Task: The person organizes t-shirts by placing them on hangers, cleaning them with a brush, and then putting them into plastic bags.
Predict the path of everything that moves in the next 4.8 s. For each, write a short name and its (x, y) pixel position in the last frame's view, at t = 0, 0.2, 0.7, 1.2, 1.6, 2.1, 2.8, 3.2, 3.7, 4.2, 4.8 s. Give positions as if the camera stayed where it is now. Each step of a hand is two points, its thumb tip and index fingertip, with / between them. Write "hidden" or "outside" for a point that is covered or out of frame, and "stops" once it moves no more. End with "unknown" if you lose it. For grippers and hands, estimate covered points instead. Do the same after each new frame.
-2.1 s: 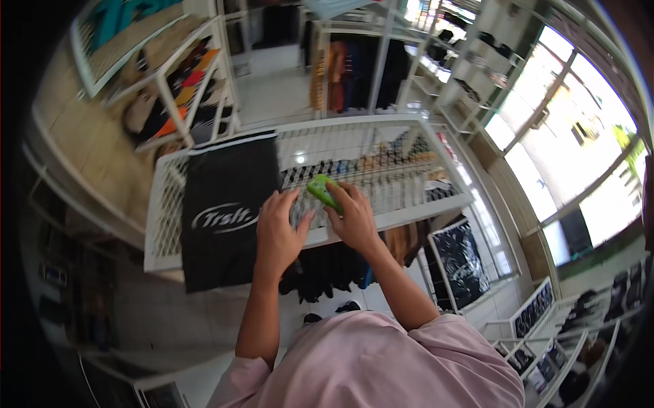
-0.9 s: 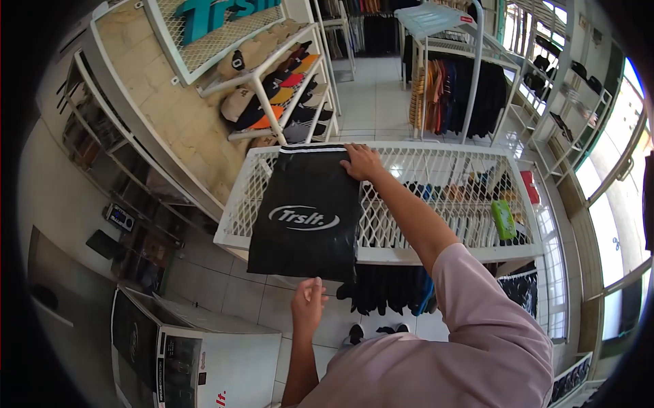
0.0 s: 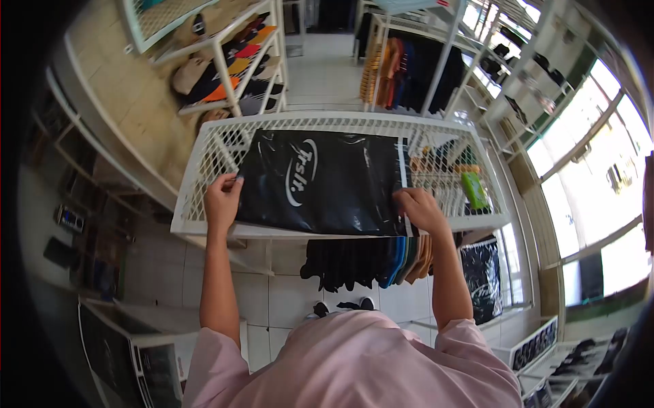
black plastic bag with Trslt logo: (323, 182) (325, 180) (317, 182) (314, 180) (273, 181) (240, 202) (262, 227) (357, 211) (357, 222) (367, 219) (365, 222)
black t-shirt with white lettering: hidden hidden hidden (385, 182) (392, 182) (448, 181) stops
left hand: (239, 179)/(235, 176) (240, 186)/(235, 183) (233, 198)/(231, 198) (226, 194)/(226, 194) (182, 190)/(184, 193) (158, 243)/(156, 241) (222, 289)/(223, 280) (277, 260)/(278, 244) (309, 240)/(312, 241) (350, 222)/(337, 198) (343, 202)/(324, 184)
right hand: (399, 196)/(395, 197) (390, 196)/(393, 189) (372, 198)/(382, 188) (376, 187)/(386, 180) (430, 164)/(443, 161) (308, 274)/(319, 267) (320, 166)/(327, 181) (387, 136)/(376, 124) (437, 179)/(437, 180) (433, 246)/(432, 250) (450, 227)/(449, 226)

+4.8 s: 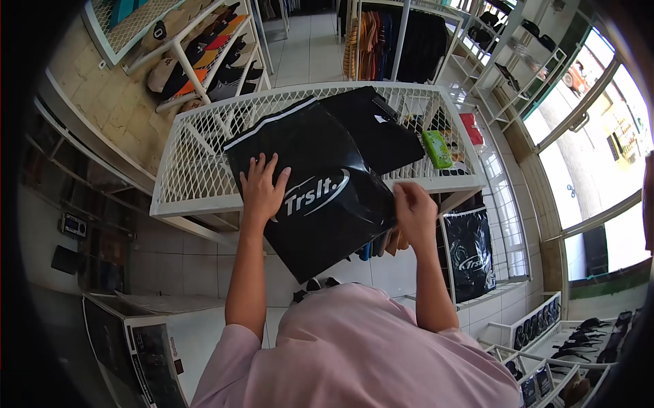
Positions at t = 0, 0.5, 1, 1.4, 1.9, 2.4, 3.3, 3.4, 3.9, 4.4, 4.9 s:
black plastic bag with Trslt logo: (309, 188) (306, 179) (308, 179) (296, 180) (204, 237) (104, 329) (113, 343) (113, 343) (106, 341) stops
left hand: (288, 170)/(273, 155) (285, 171)/(270, 157) (249, 172)/(236, 162) (254, 216)/(259, 218) (168, 268)/(176, 260) (101, 363)/(100, 355) (111, 369)/(113, 373) (111, 368)/(113, 372) (119, 371)/(113, 368) (122, 370)/(117, 367) (133, 386)/(129, 386)
right hand: (397, 187)/(399, 186) (366, 167)/(369, 166) (357, 159)/(368, 159) (346, 159)/(361, 163) (212, 190)/(222, 193) (84, 284)/(89, 282) (95, 311)/(93, 301) (96, 310)/(94, 300) (118, 366)/(108, 358) (115, 331)/(108, 313) (114, 326)/(110, 319)

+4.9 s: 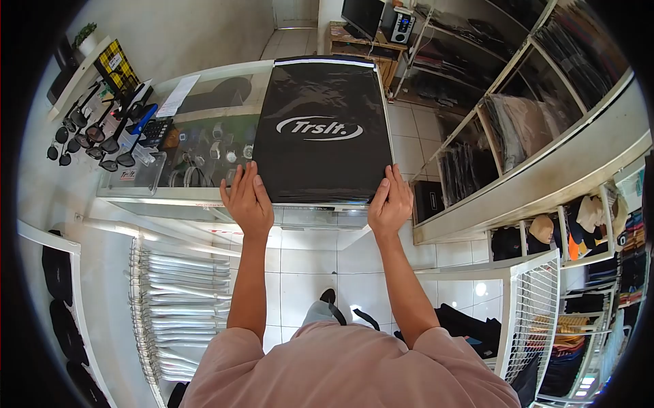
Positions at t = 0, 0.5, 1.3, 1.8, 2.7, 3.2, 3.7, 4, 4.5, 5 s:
black t-shirt with white lettering: (494, 373) (494, 373) (494, 373) (509, 406) (511, 390) (508, 385) (504, 379) (508, 381) (543, 392) (528, 377)
left hand: (259, 179)/(253, 163) (290, 210)/(273, 187) (507, 398)/(513, 394) (532, 361)/(539, 356) (516, 369)/(519, 357) (526, 361)/(527, 348) (536, 347)/(539, 337) (543, 349)/(544, 343) (582, 363)/(578, 359) (541, 362)/(545, 336)
right hand: (383, 181)/(388, 167) (409, 229)/(420, 215) outside outside outside (508, 406)/(505, 407) (522, 392)/(519, 392) (522, 394)/(520, 393) (562, 404)/(561, 399) (529, 395)/(525, 396)

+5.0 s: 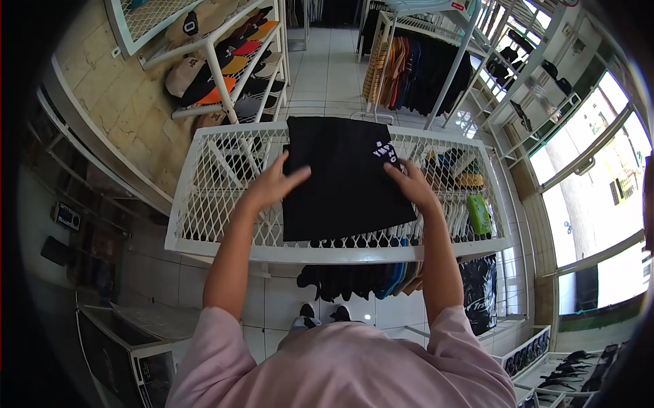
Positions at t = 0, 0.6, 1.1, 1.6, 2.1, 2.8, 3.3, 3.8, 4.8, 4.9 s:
black t-shirt with white lettering: (345, 178) (341, 156) (345, 156) (342, 205) (342, 239) (355, 217) (340, 201) (329, 196) (338, 188) (341, 188)
left hand: (307, 171)/(284, 154) (296, 141)/(276, 121) (284, 146)/(276, 156) (299, 217)/(276, 190) (298, 291)/(289, 263) (390, 151)/(376, 148) (322, 131)/(323, 135) (320, 135)/(325, 137) (280, 134)/(274, 138) (277, 135)/(271, 138)
right hand: (385, 168)/(399, 163) (386, 142)/(399, 139) (413, 145)/(416, 152) (393, 220)/(417, 200) (392, 289)/(410, 267) (385, 269)/(400, 268) (335, 287)/(339, 274) (352, 124)/(353, 121) (392, 92)/(397, 93) (406, 101)/(412, 101)

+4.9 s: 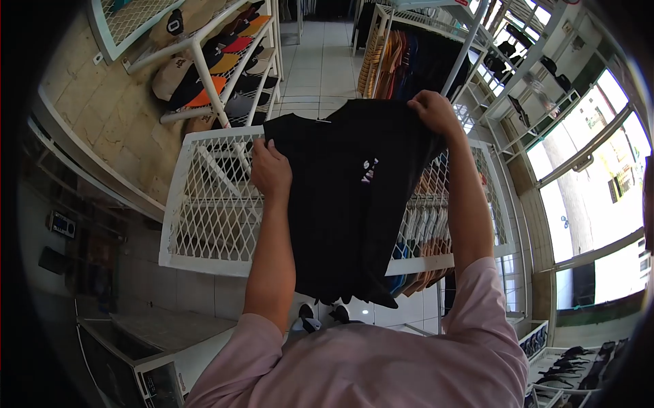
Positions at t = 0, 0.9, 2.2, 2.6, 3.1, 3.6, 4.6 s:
black t-shirt with white lettering: (340, 199) (340, 203) (343, 232) (350, 246) (343, 239) (328, 238) (369, 217)
left hand: (271, 142)/(265, 145) (328, 252)/(317, 238) (281, 293)/(284, 298) (257, 294)/(265, 300) (266, 298)/(267, 297) (277, 304)/(266, 292) (332, 159)/(327, 151)
right hand: (409, 103)/(415, 103) (448, 139)/(445, 137) (397, 277)/(399, 279) (444, 269)/(434, 261) (421, 274)/(432, 265) (260, 155)/(282, 140) (391, 162)/(399, 156)

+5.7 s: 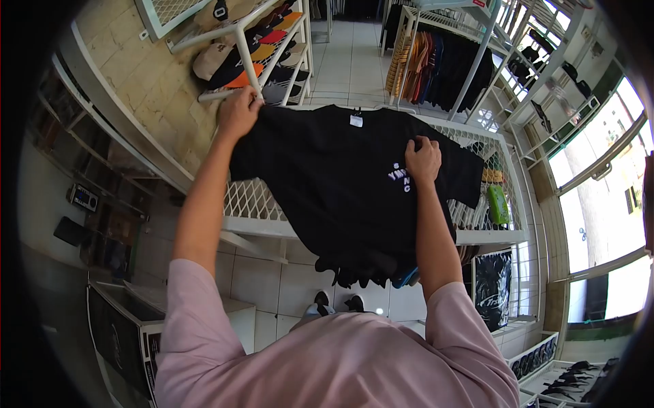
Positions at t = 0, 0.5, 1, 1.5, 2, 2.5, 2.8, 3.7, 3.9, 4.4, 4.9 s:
black t-shirt with white lettering: (349, 184) (353, 195) (352, 198) (357, 200) (362, 190) (363, 151) (357, 176) (357, 170) (362, 179) (373, 195) (363, 197)
left hand: (260, 98)/(253, 94) (300, 242)/(295, 252) (238, 238)/(245, 242) (259, 212)/(270, 200) (280, 161)/(284, 162) (272, 59)/(273, 62) (295, 130)/(292, 131) (260, 197)/(261, 205) (243, 193)/(249, 199) (261, 236)/(265, 243) (285, 298)/(284, 294)
right hand: (411, 142)/(418, 139) (446, 232)/(456, 228) (452, 228)/(455, 232) (452, 201)/(450, 203) (461, 171)/(456, 172) (479, 82)/(465, 79) (436, 140)/(443, 134) (443, 200)/(453, 179) (469, 203)/(478, 182) (463, 249)/(481, 226) (395, 285)/(395, 272)

